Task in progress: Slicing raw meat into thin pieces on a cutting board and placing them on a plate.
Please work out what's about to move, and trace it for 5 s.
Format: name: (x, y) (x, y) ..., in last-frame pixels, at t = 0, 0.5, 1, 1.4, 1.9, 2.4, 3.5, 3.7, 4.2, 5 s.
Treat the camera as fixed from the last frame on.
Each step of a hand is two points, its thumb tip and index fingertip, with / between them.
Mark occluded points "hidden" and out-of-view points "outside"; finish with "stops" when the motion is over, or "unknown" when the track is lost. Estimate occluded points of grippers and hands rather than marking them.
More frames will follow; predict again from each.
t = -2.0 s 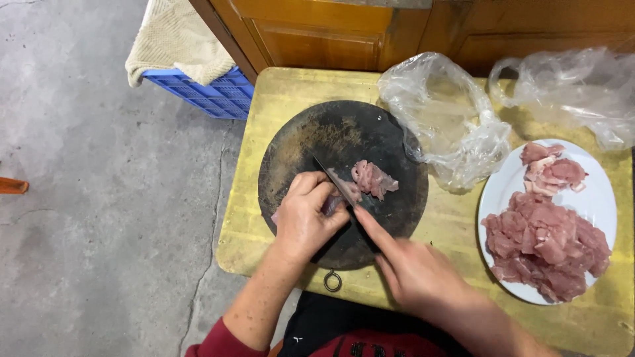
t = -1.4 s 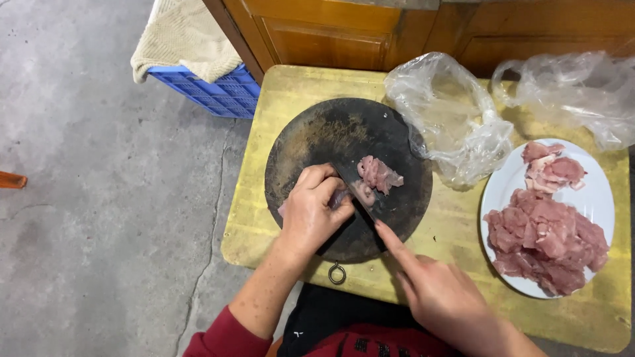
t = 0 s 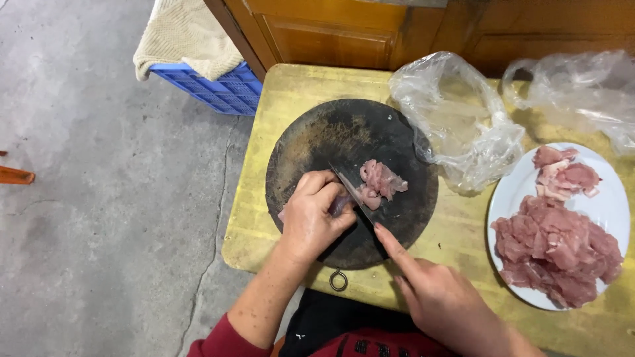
dark metal cleaver: (363, 210) (373, 209) (353, 202) (354, 200) (341, 186) (376, 208) (350, 196) (359, 207) (360, 211) (397, 229)
left hand: (346, 203)/(343, 192) (345, 197)/(344, 190) (340, 201)/(337, 197) (340, 203)/(340, 192) (342, 199)/(338, 194) (350, 205)/(343, 194) (336, 205)/(339, 192) (337, 208)/(338, 193) (336, 209)/(337, 194) (345, 209)/(337, 179)
right hand: (392, 278)/(374, 223) (398, 272)/(384, 214) (383, 260)/(361, 207) (387, 258)/(362, 204) (373, 245)/(350, 195) (408, 281)/(394, 222) (379, 254)/(356, 201) (389, 276)/(368, 220) (385, 272)/(366, 216) (418, 297)/(411, 237)

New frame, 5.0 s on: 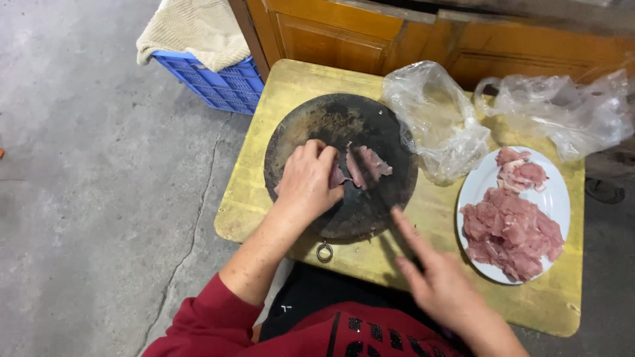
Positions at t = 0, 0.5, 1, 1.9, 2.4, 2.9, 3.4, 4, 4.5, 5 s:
dark metal cleaver: (382, 203) (413, 202) (438, 223) (560, 281) (504, 245) (393, 214) (415, 207) (380, 201) (372, 204) (363, 201)
slab of raw pork: (317, 178) (303, 182) (303, 182) (303, 182) (303, 182) (314, 170) (337, 157) (334, 169) (338, 170) (328, 180)
small bunch of pork slices: (368, 166) (364, 168) (395, 164) (510, 225) hidden hidden hidden hidden hidden hidden
left hand: (337, 187)/(332, 160) (350, 187)/(348, 151) (396, 177)/(397, 155) (507, 238)/(528, 230) (367, 206)/(367, 191) (317, 188)/(307, 155) (330, 170)/(331, 149) (358, 182)/(353, 164) (354, 179)/(350, 165) (293, 188)/(301, 155)
right hand: (396, 263)/(394, 211) (421, 257)/(432, 209) (454, 283)/(461, 229) (557, 351)/(589, 300) (494, 323)/(524, 264) (406, 276)/(412, 224) (421, 272)/(431, 222) (399, 266)/(399, 225) (394, 265)/(389, 223) (387, 270)/(385, 224)

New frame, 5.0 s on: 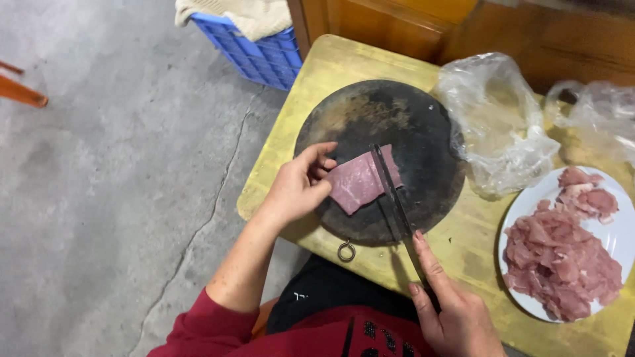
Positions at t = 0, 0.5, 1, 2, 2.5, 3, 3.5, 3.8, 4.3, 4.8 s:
dark metal cleaver: (399, 210) (384, 215) (383, 214) (375, 209) (408, 176) (405, 204) (380, 205) (379, 205) (383, 206) (409, 202)
slab of raw pork: (361, 179) (349, 184) (353, 183) (361, 180) (361, 182) (361, 177) (349, 184) (347, 184) (350, 183) (353, 180)
left hand: (323, 183)/(336, 149) (332, 186)/(327, 164) (343, 190)/(339, 171) (357, 198)/(351, 177) (363, 205)/(354, 181) (359, 191)/(352, 166) (311, 182)/(312, 170) (317, 184)/(317, 173) (310, 183)/(314, 169) (318, 174)/(317, 161)
right hand: (416, 289)/(421, 240) (402, 289)/(402, 240) (398, 290)/(401, 240) (391, 283)/(391, 233) (411, 243)/(429, 195) (415, 275)/(425, 225) (401, 282)/(398, 232) (399, 285)/(397, 234) (402, 284)/(403, 233) (418, 276)/(424, 225)

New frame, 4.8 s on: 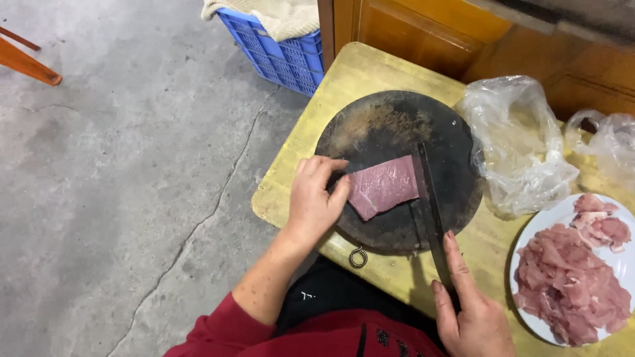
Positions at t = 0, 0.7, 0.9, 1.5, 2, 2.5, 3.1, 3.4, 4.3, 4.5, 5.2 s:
dark metal cleaver: (435, 213) (422, 209) (433, 211) (449, 219) (486, 220) (450, 218) (460, 219) (469, 223) (409, 212) stops
slab of raw pork: (381, 186) (393, 182) (394, 182) (387, 186) (395, 165) (395, 175) (397, 179) (392, 198) (389, 177) (388, 177) (379, 177)
left hand: (346, 177)/(346, 164) (392, 196)/(387, 175) (401, 218)/(396, 168) (395, 190)/(386, 167) (378, 173)/(355, 149) (385, 197)/(405, 163) (391, 179)/(393, 162) (388, 195)/(395, 184) (376, 200)/(377, 174) (379, 200)/(377, 174) (361, 187)/(360, 170)
right hand: (438, 288)/(449, 238) (432, 289)/(439, 242) (438, 292)/(448, 244) (447, 293)/(466, 247) (474, 295)/(501, 250) (449, 299)/(468, 252) (454, 298)/(477, 253) (462, 301)/(487, 255) (431, 291)/(429, 236) stops

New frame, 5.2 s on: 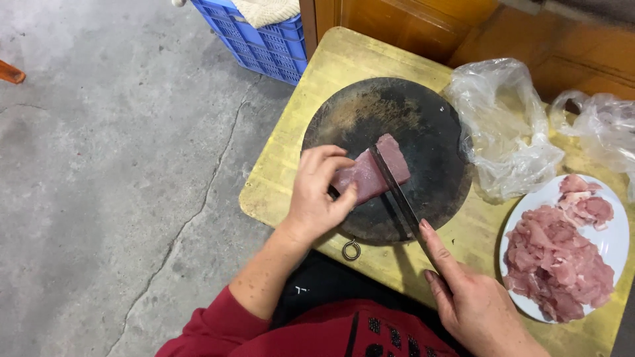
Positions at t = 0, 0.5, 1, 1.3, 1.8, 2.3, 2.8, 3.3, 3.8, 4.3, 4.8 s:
dark metal cleaver: (401, 200) (400, 201) (383, 176) (389, 193) (385, 191) (479, 218) (462, 229) (426, 218) (413, 216) (400, 196) (395, 187)
slab of raw pork: (371, 172) (380, 170) (374, 172) (370, 175) (352, 174) (382, 103) stops
smaller chunk of raw pork: hidden hidden hidden (393, 158) (393, 158) (399, 163) (404, 196) (410, 188) (407, 186) (405, 179) (403, 183)
left hand: (352, 182)/(350, 165) (370, 190)/(375, 171) (371, 192)/(371, 174) (371, 190)/(369, 172) (351, 182)/(350, 164) (407, 145)/(390, 123) (390, 215)/(395, 193) (403, 202)/(406, 191) (401, 195)/(395, 195) (399, 192)/(393, 196) (396, 193)/(398, 189)
right hand: (428, 280)/(424, 225) (427, 281)/(421, 226) (405, 233)/(396, 181) (409, 264)/(406, 210) (403, 257)/(399, 202) (471, 292)/(498, 239) (467, 299)/(482, 250) (456, 298)/(450, 251) (464, 305)/(436, 254) (451, 282)/(419, 227) (424, 262)/(411, 209)

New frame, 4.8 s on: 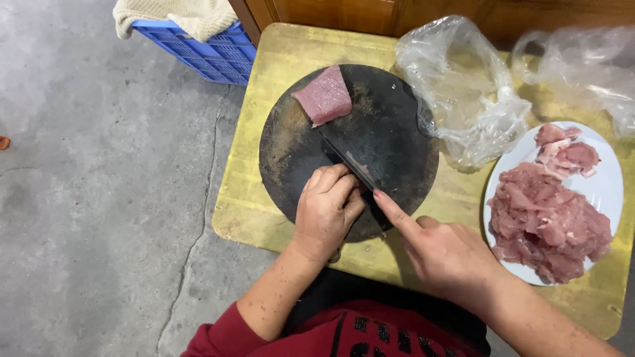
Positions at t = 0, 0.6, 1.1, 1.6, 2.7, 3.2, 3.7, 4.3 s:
dark metal cleaver: (360, 178) (366, 188) (375, 200) (413, 204) (483, 205) (460, 205) (388, 208) (361, 186)
smaller chunk of raw pork: (355, 178) (357, 179) (353, 178) (351, 177) (338, 186) (344, 183) (350, 179) (348, 178)
thin scrap of raw pork: hidden hidden hidden (383, 204) (419, 171) (414, 163) stops
left hand: (356, 187)/(357, 183) (354, 189)/(356, 183) (353, 190)/(350, 185) (349, 187)/(354, 180) (426, 212)/(408, 196) (384, 163)/(393, 140) (363, 195)/(361, 185) (352, 188)/(352, 189)
right hand: (404, 250)/(381, 198) (417, 263)/(390, 213) (448, 278)/(407, 233) (469, 291)/(447, 234) (509, 300)/(519, 241) (488, 297)/(493, 241) (439, 281)/(415, 238) (432, 261)/(388, 214)

